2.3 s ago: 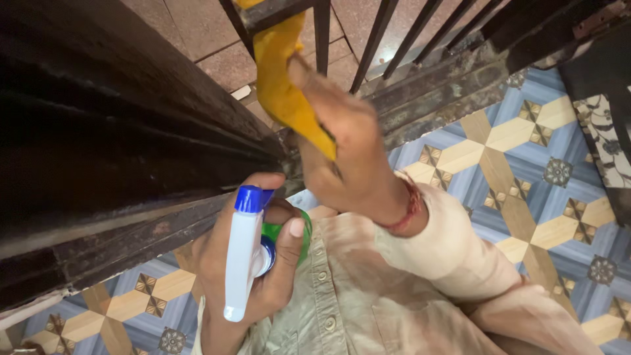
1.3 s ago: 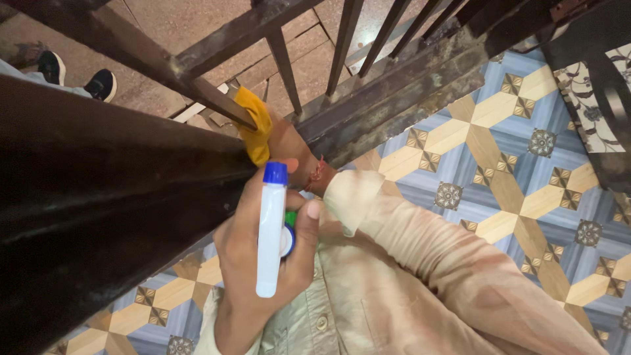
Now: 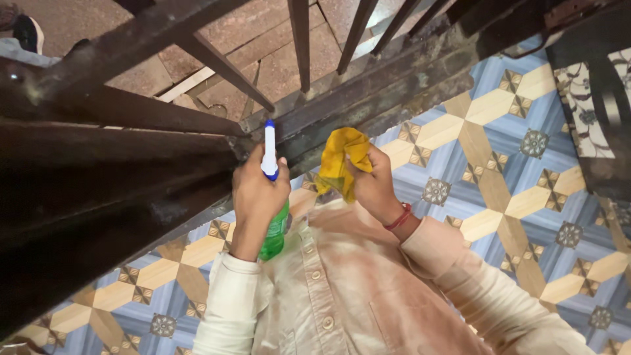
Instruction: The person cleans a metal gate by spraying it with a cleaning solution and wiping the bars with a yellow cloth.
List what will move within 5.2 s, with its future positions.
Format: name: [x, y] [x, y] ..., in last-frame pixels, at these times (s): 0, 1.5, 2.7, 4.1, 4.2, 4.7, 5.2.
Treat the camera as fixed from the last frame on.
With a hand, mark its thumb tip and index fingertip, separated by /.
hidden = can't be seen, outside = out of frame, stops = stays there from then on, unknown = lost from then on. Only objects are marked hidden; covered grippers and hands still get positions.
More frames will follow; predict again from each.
green spray bottle with white and blue nozzle: [273, 189] [314, 160] [373, 130] [279, 202] [274, 202] [253, 219] [235, 214]
yellow cloth: [341, 161] [348, 157] [353, 191] [418, 46] [419, 46] [403, 68] [367, 72]
left hand: [283, 160]/[273, 148] [330, 143]/[319, 124] [382, 139]/[373, 113] [298, 186]/[286, 150] [293, 188]/[283, 151] [283, 191]/[267, 160] [266, 185]/[245, 155]
right hand: [344, 156]/[337, 143] [349, 157]/[343, 142] [358, 156]/[352, 160] [415, 73]/[424, 36] [412, 70]/[426, 30] [401, 95]/[410, 57] [376, 100]/[371, 67]

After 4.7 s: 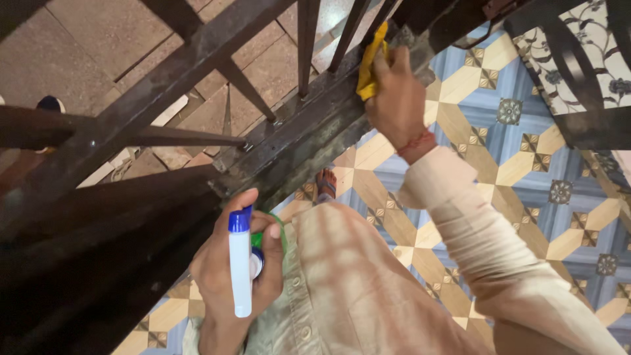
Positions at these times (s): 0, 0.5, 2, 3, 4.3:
green spray bottle with white and blue nozzle: [250, 256] [231, 255] [218, 260] [240, 254] [279, 240]
yellow cloth: [372, 64] [336, 76] [334, 94] [335, 113] [328, 114]
left hand: [275, 220]/[251, 193] [256, 219]/[228, 194] [240, 224]/[208, 201] [257, 227]/[229, 193] [289, 234]/[273, 191]
right hand: [376, 90]/[376, 52] [351, 102]/[339, 70] [345, 108]/[332, 68] [345, 123]/[327, 85] [348, 132]/[327, 89]

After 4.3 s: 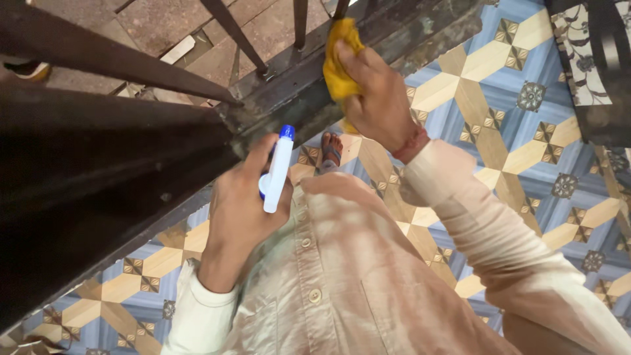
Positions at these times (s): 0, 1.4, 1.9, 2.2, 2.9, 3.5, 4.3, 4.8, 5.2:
green spray bottle with white and blue nozzle: [273, 184] [264, 173] [262, 170] [262, 172] [263, 177] [254, 189] [243, 192] [231, 202] [228, 206]
yellow cloth: [341, 65] [308, 53] [312, 58] [313, 49] [291, 86] [286, 81] [298, 59] [288, 99] [264, 161]
left hand: [284, 181]/[274, 133] [281, 164]/[268, 124] [277, 162]/[263, 123] [279, 163]/[263, 125] [277, 167]/[260, 127] [267, 183]/[244, 138] [256, 184]/[232, 142] [243, 193]/[213, 155] [237, 199]/[202, 168]
right hand: [359, 89]/[345, 35] [325, 67]/[311, 15] [328, 83]/[323, 21] [326, 74]/[325, 1] [314, 112]/[288, 48] [304, 107]/[281, 44] [309, 82]/[294, 28] [303, 100]/[271, 66] [291, 174]/[249, 138]

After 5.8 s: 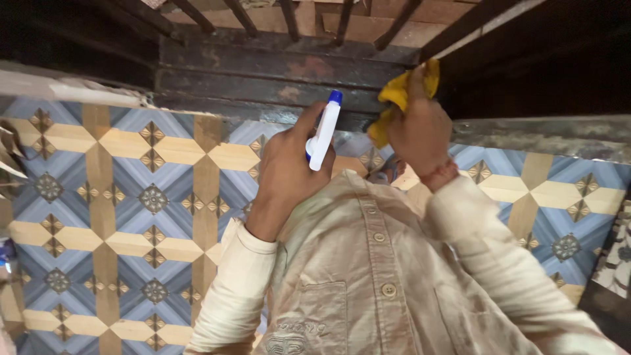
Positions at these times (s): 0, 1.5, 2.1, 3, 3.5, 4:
green spray bottle with white and blue nozzle: [318, 148] [339, 162] [344, 161] [365, 152] [351, 146] [342, 147]
yellow cloth: [400, 96] [468, 118] [423, 88] [434, 87] [420, 76] [401, 82]
left hand: [326, 145]/[322, 98] [346, 165]/[359, 117] [351, 163]/[364, 118] [367, 159]/[389, 120] [357, 153]/[370, 112] [349, 152]/[361, 108]
right hand: [393, 109]/[422, 62] [440, 136]/[478, 94] [387, 109]/[425, 71] [393, 92]/[436, 49] [392, 103]/[411, 73] [404, 128]/[397, 74]

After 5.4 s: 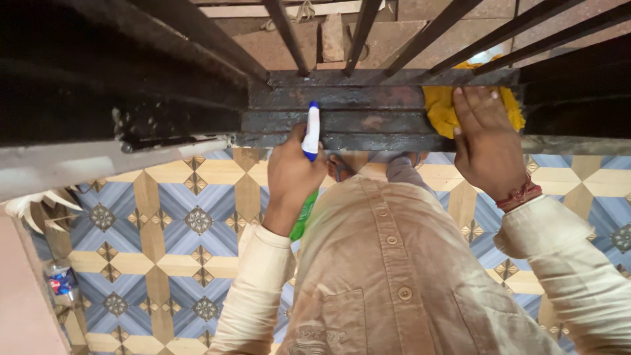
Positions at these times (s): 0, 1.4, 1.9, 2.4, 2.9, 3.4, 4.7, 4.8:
green spray bottle with white and blue nozzle: [310, 158] [292, 179] [297, 181] [292, 170] [301, 166] [305, 167] [352, 166] [349, 167]
yellow cloth: [468, 106] [343, 94] [333, 81] [297, 85] [368, 106] [316, 79] [464, 129] [485, 120]
left hand: [319, 144]/[312, 125] [304, 167]/[288, 139] [309, 171]/[295, 142] [303, 161]/[291, 128] [315, 152]/[303, 123] [318, 155]/[305, 124] [365, 164]/[359, 128] [362, 167]/[358, 134]
right hand: [457, 131]/[457, 91] [358, 120]/[339, 87] [341, 123]/[318, 87] [314, 115]/[289, 79] [361, 147]/[345, 108] [306, 115]/[290, 71] [470, 137]/[453, 135] [471, 146]/[472, 123]

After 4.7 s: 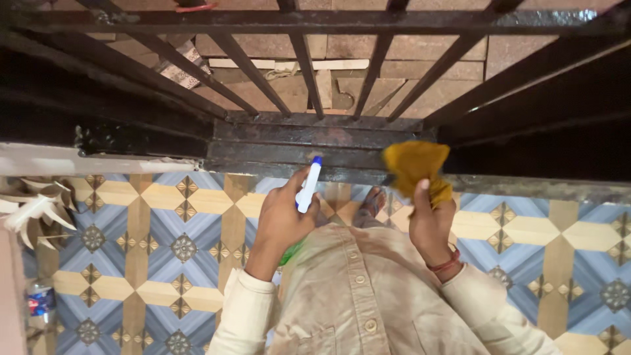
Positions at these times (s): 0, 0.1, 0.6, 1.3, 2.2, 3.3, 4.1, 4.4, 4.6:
green spray bottle with white and blue nozzle: [304, 199] [304, 199] [300, 202] [304, 202] [306, 195] [316, 198] [306, 192] stops
yellow cloth: [416, 170] [432, 162] [412, 155] [375, 147] [402, 154] [420, 160] stops
left hand: [316, 198]/[312, 165] [315, 200]/[314, 170] [315, 202]/[318, 172] [319, 202]/[325, 172] [320, 195]/[326, 165] [326, 201]/[334, 172] [319, 196]/[325, 166] stops
right hand: [420, 178]/[408, 175] [418, 186]/[423, 165] [384, 178]/[404, 136] [363, 182]/[364, 141] [380, 182]/[400, 140] [408, 186]/[429, 144] [406, 193]/[414, 192] [392, 203]/[406, 202] [398, 187]/[411, 194]

